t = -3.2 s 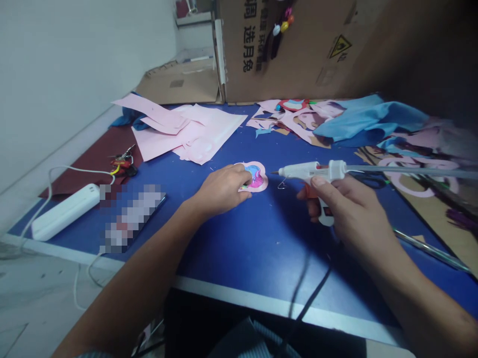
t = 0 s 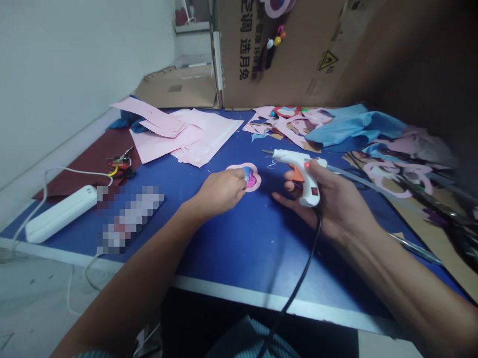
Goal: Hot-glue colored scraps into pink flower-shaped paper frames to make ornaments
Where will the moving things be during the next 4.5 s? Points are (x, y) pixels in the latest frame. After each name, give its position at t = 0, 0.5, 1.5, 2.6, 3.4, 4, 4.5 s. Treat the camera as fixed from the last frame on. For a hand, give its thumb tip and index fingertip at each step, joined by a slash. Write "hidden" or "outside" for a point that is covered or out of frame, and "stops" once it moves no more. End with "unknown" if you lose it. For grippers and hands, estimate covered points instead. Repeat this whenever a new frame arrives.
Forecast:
white hot glue gun: (301, 167) (300, 185) (272, 190) (276, 190) stops
right hand: (301, 160)/(291, 166) (291, 183)/(286, 203) (263, 196)/(270, 210) (268, 196)/(275, 210) stops

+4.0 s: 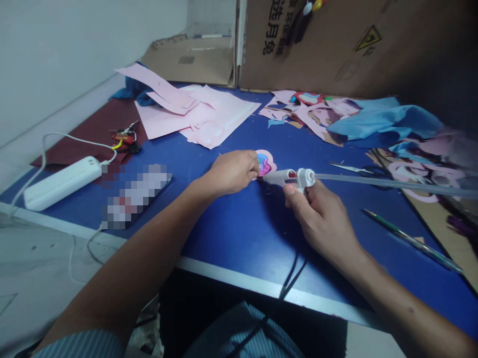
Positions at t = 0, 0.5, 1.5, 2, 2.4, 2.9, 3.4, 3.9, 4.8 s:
white hot glue gun: (294, 178) (297, 180) (317, 179) (331, 174) (336, 171) stops
left hand: (254, 173)/(256, 180) (254, 172)/(254, 180) (254, 176)/(258, 181) (251, 172)/(259, 176) (252, 170)/(253, 172) (259, 173)/(259, 151) (260, 170)/(257, 148) (261, 169)/(257, 147) (259, 163)/(250, 141)
right hand: (285, 184)/(290, 201) (289, 185)/(288, 201) (306, 184)/(301, 204) (322, 176)/(310, 197) (328, 175)/(315, 197) stops

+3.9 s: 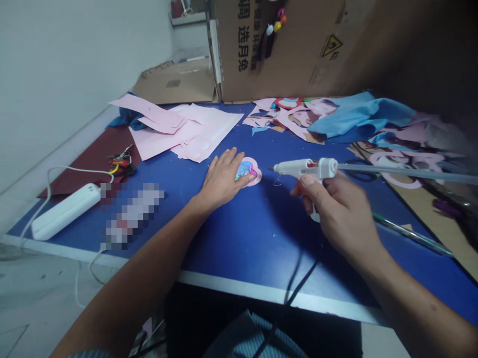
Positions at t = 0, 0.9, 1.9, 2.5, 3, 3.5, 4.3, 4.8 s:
left hand: (250, 175)/(244, 155) (247, 171)/(237, 151) (249, 179)/(239, 156) (255, 179)/(242, 157) (229, 159)/(221, 140) (228, 165)/(218, 145) (231, 167)/(223, 149) (248, 177)/(244, 162)

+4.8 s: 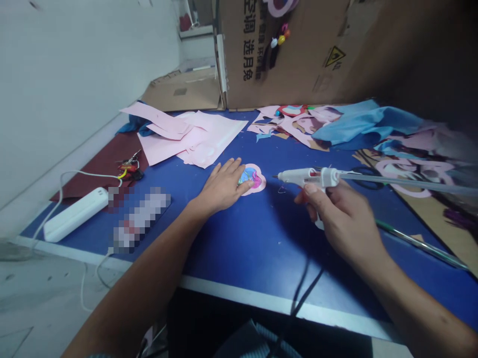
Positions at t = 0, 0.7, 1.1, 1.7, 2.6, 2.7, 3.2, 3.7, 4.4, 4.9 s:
white hot glue gun: (313, 179) (317, 177) (320, 177) (316, 177) (307, 165) (306, 165) (305, 166) (306, 166) (305, 167) (301, 169)
pink paper flower with colored scraps: (248, 179) (249, 184) (256, 187) (254, 184) stops
left hand: (253, 183)/(248, 168) (254, 189)/(258, 172) (254, 192)/(264, 174) (253, 186)/(259, 173) (252, 194)/(259, 197) (252, 194)/(259, 198) (256, 195)/(257, 199) (258, 195)/(257, 197) (256, 191)/(253, 198) (254, 191)/(253, 198)
right hand: (303, 182)/(300, 202) (309, 177)/(301, 197) (312, 173)/(302, 192) (309, 172)/(303, 184) (314, 159)/(295, 166) (314, 159)/(295, 166) (313, 160)/(295, 169) (314, 159)/(296, 167) (309, 162)/(295, 171) (303, 165)/(291, 172)

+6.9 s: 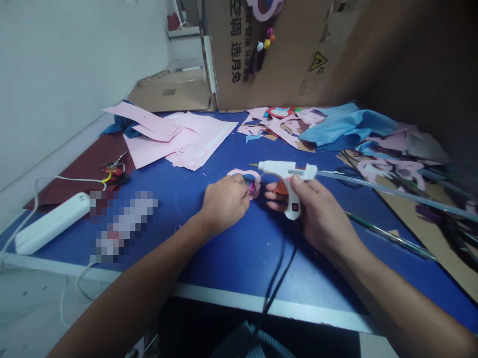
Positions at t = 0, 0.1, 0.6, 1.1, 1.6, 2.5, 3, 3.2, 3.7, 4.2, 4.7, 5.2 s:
white hot glue gun: (290, 174) (298, 181) (289, 197) (286, 198) (284, 198) (283, 198) (286, 196) (288, 194) (312, 189) stops
left hand: (246, 193)/(244, 202) (244, 192)/(244, 202) (245, 193)/(244, 201) (247, 193)/(245, 201) (246, 193)/(244, 201) (246, 193)/(244, 200) (245, 194)/(244, 200) (243, 193)/(243, 200) (245, 193)/(245, 201) (244, 194)/(247, 197) (238, 200)/(249, 201) (240, 199)/(255, 196)
right hand: (287, 173)/(278, 180) (290, 178)/(283, 188) (284, 200)/(282, 219) (280, 203)/(279, 220) (279, 203)/(281, 222) (278, 204)/(283, 221) (280, 202)/(283, 218) (282, 200)/(285, 215) (304, 190)/(301, 215) stops

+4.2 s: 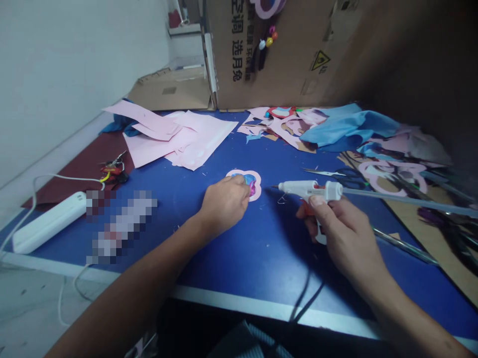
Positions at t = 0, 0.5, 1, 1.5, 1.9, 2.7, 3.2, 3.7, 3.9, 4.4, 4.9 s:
pink paper flower with colored scraps: (243, 185) (243, 185) (243, 185) (243, 185) (241, 183) (240, 184) (240, 184) (242, 184) (243, 184) (240, 184) (240, 174)
left hand: (244, 195)/(246, 198) (237, 201)/(248, 202) (240, 200)/(255, 197) (239, 199)/(256, 195) (235, 198)/(251, 194) (234, 196)/(247, 193) (239, 196)/(255, 191) (236, 197)/(255, 192) (233, 195)/(252, 189) (225, 176)/(225, 176) (226, 168)/(224, 166)
right hand: (308, 192)/(302, 216) (308, 191)/(301, 215) (307, 192)/(301, 216) (306, 191)/(300, 215) (306, 191)/(300, 215) (304, 191)/(299, 214) (306, 191)/(299, 214) (306, 190)/(300, 214) (306, 191)/(299, 213) (299, 189)/(289, 204) (299, 192)/(295, 201)

